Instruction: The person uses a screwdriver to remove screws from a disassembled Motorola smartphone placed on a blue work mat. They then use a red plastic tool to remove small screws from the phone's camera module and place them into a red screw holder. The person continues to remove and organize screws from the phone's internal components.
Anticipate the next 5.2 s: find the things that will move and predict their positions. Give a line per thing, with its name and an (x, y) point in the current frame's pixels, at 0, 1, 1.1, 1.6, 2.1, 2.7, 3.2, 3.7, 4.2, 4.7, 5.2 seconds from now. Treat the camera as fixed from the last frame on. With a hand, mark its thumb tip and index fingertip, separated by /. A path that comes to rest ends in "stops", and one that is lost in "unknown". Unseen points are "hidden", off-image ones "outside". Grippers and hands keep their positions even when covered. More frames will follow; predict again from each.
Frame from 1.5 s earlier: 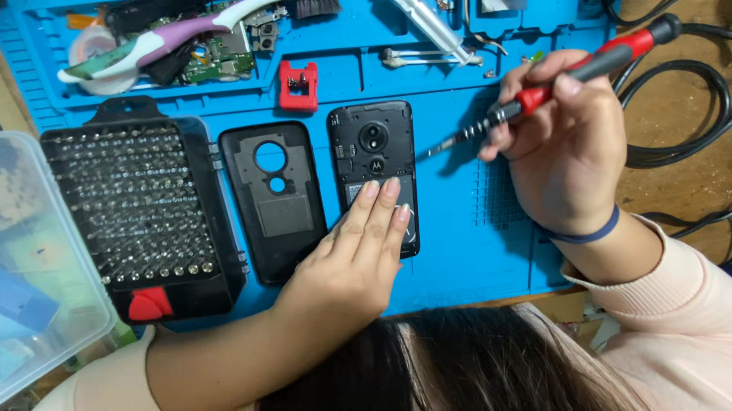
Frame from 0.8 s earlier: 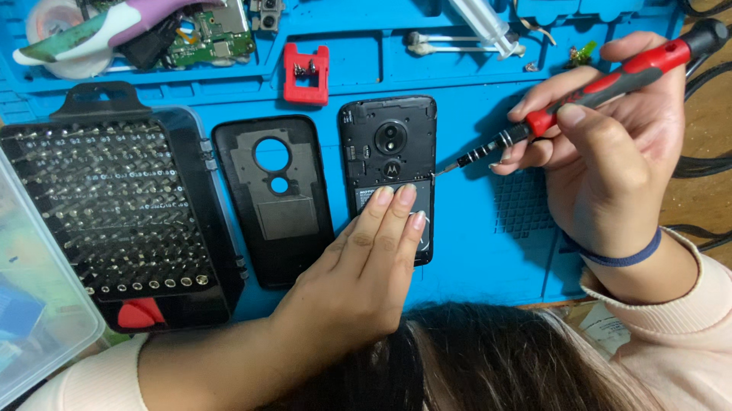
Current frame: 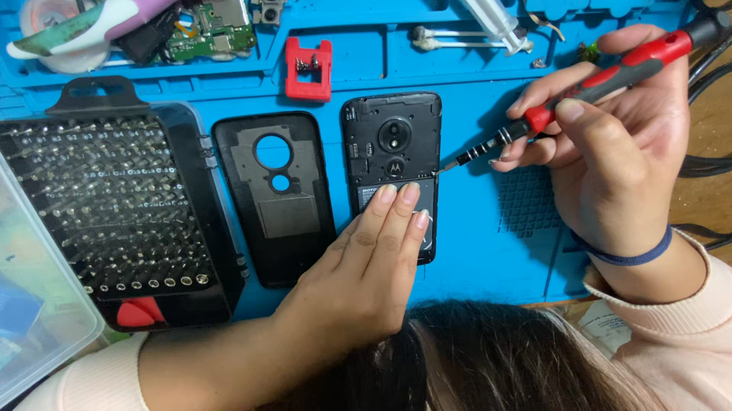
red and black screwdriver: (578, 99) (581, 99) (580, 99) (579, 98) (578, 97) (584, 95) (588, 98) (588, 99) (586, 100) (587, 99) (618, 234)
left hand: (417, 249)/(428, 212) (435, 259)/(424, 212) (434, 261)/(424, 212) (431, 260)/(424, 210) (430, 258)/(422, 210) (432, 263)/(428, 191) (433, 262)/(429, 189) (431, 262)/(431, 185) (432, 260)/(432, 186) (431, 259)/(432, 185) (423, 265)/(431, 191)
right hand: (564, 102)/(598, 51) (563, 101)/(607, 59) (563, 99)/(607, 58) (560, 93)/(607, 61) (558, 95)/(605, 56) (560, 95)/(612, 58) (559, 96)/(617, 61) (558, 100)/(613, 62) (557, 99)/(611, 61) (562, 100)/(618, 62) (612, 270)/(622, 207)

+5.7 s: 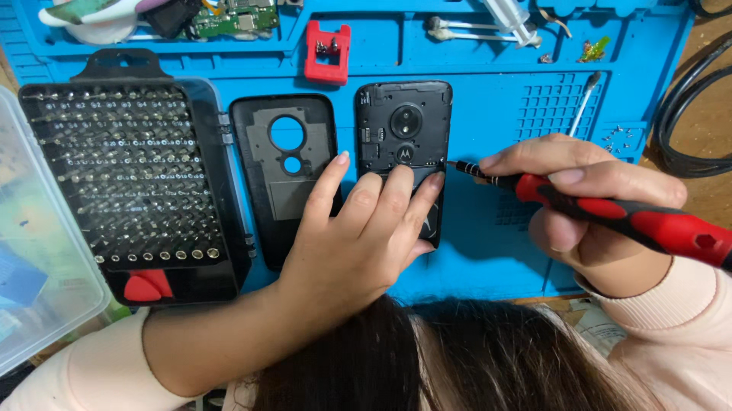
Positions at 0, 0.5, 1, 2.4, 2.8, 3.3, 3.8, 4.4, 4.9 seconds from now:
left hand: (431, 251)/(436, 179) (430, 252)/(437, 180) (430, 252)/(437, 179) outside (642, 390)/outside (628, 354)/outside (639, 340)/outside (643, 336)/outside (633, 327)/outside
right hand: (557, 236)/(565, 181) (562, 237)/(578, 178) (552, 228)/(566, 176) (500, 222)/(598, 148) (506, 185)/(561, 181) (473, 203)/(559, 150) (470, 211)/(531, 156) (520, 235)/(533, 171) (521, 218)/(521, 200)

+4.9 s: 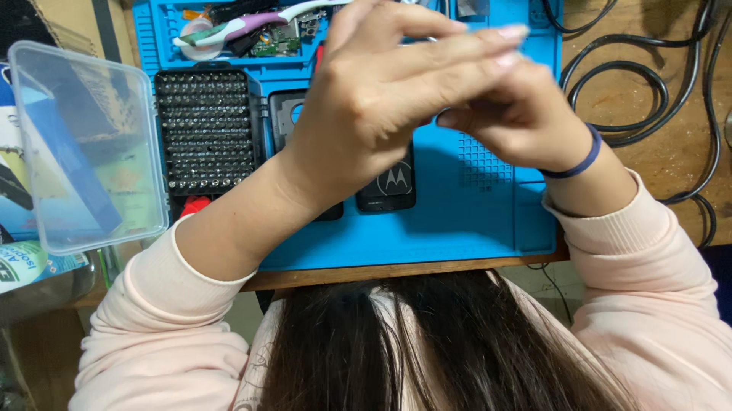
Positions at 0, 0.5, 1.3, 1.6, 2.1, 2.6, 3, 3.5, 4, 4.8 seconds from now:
left hand: (451, 74)/(507, 62) (454, 78)/(509, 56) (456, 89)/(511, 62) (469, 108)/(517, 59) (457, 88)/(509, 61) (462, 94)/(517, 64) (461, 97)/(514, 64) (450, 89)/(472, 82) (477, 80)/(480, 89) (461, 92)/(475, 92)
right hand: (445, 118)/(441, 104) (436, 107)/(439, 100) (450, 122)/(448, 88) (414, 120)/(439, 68) (445, 122)/(448, 69) (439, 113)/(441, 105) (431, 111)/(431, 106) (437, 97)/(444, 109) (445, 110)/(459, 12) (428, 118)/(443, 101)

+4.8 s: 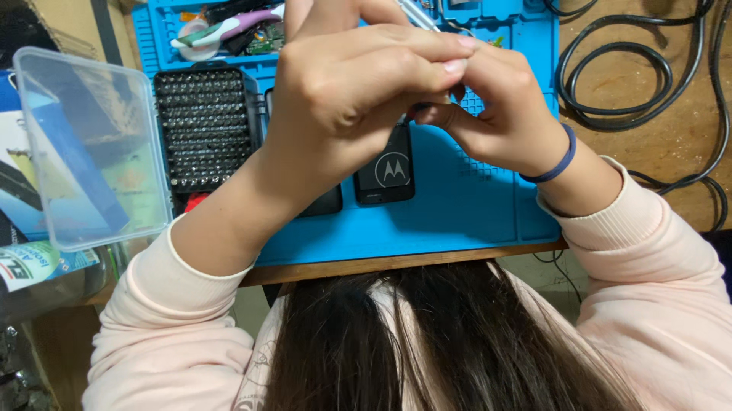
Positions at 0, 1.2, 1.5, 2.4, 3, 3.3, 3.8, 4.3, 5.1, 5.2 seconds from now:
red and black screwdriver: hidden (511, 78) (466, 137) (449, 154) (418, 94) stops
red magnetic screw holder: hidden (317, 71) (321, 61) (334, 71) (379, 146) (379, 149) stops
left hand: (437, 78)/(453, 78) (326, 47)/(304, 3) (325, 81)/(317, 34) (343, 94)/(324, 55) (386, 165)/(371, 139) (387, 164)/(375, 139) (391, 167)/(372, 142) (394, 170)/(373, 146) (388, 166)/(372, 142) (388, 166)/(374, 140)
right hand: (416, 109)/(431, 91) (454, 101)/(496, 59) (438, 136)/(450, 116) (450, 138)/(438, 139) (397, 141)/(386, 128) (396, 144)/(387, 132) (395, 148)/(388, 138) stops

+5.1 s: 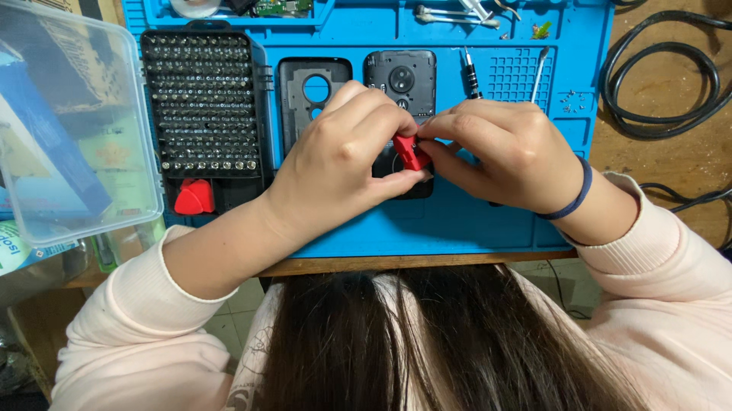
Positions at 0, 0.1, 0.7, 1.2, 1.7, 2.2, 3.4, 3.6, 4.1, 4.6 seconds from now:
red magnetic screw holder: (409, 152) (411, 152) (411, 152) (413, 157) (416, 155) (418, 158) (417, 157) (417, 157) (415, 166) (415, 165)
left hand: (417, 164)/(404, 138) (417, 164)/(406, 135) (419, 173)/(411, 143) (420, 178)/(409, 148) (426, 181)/(412, 147) (425, 181)/(414, 151) (426, 179)/(414, 154) (423, 179)/(414, 154) (427, 189)/(412, 156) (426, 193)/(411, 155)
right hand: (424, 147)/(424, 130) (423, 147)/(423, 132) (439, 156)/(440, 151) (428, 158)/(436, 153) (442, 160)/(445, 160) (447, 165)/(451, 165) (444, 176)/(449, 176) (445, 178)/(452, 177) (435, 167)/(466, 171) (433, 168)/(438, 168)

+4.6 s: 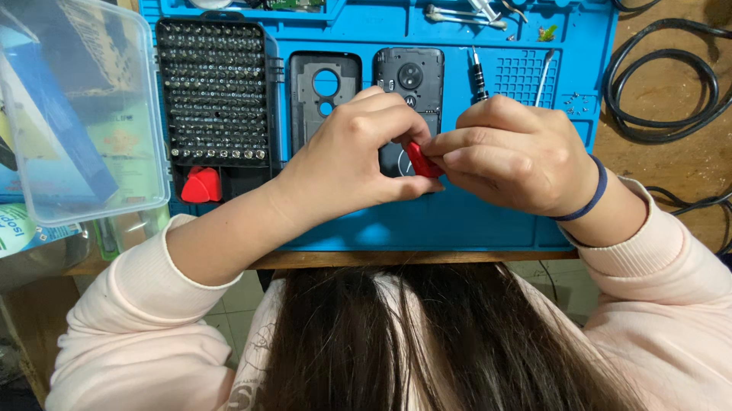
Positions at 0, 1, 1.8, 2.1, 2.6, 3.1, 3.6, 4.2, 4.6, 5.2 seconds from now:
red magnetic screw holder: (423, 159) (424, 159) (424, 160) (428, 160) (430, 148) (374, 24) stops
tiny screw: hidden hidden hidden hidden hidden hidden (485, 93) (460, 111) (458, 118) (442, 132)
left hand: (433, 186)/(419, 149) (436, 185)/(420, 149) (434, 186)/(421, 148) (436, 185)/(423, 147) (438, 180)/(422, 142) (373, 49)/(369, 16) (435, 55)/(426, 32) (469, 111)/(477, 106) (457, 116)/(469, 114) (437, 137)/(422, 147)
right hand: (441, 161)/(446, 161) (444, 155)/(446, 157) (439, 164)/(453, 167) (442, 162)/(461, 165) (476, 115)/(516, 85) (499, 75)/(519, 63) (488, 102)/(514, 76) (461, 112)/(497, 92) (459, 113)/(514, 99) (479, 114)/(483, 109)

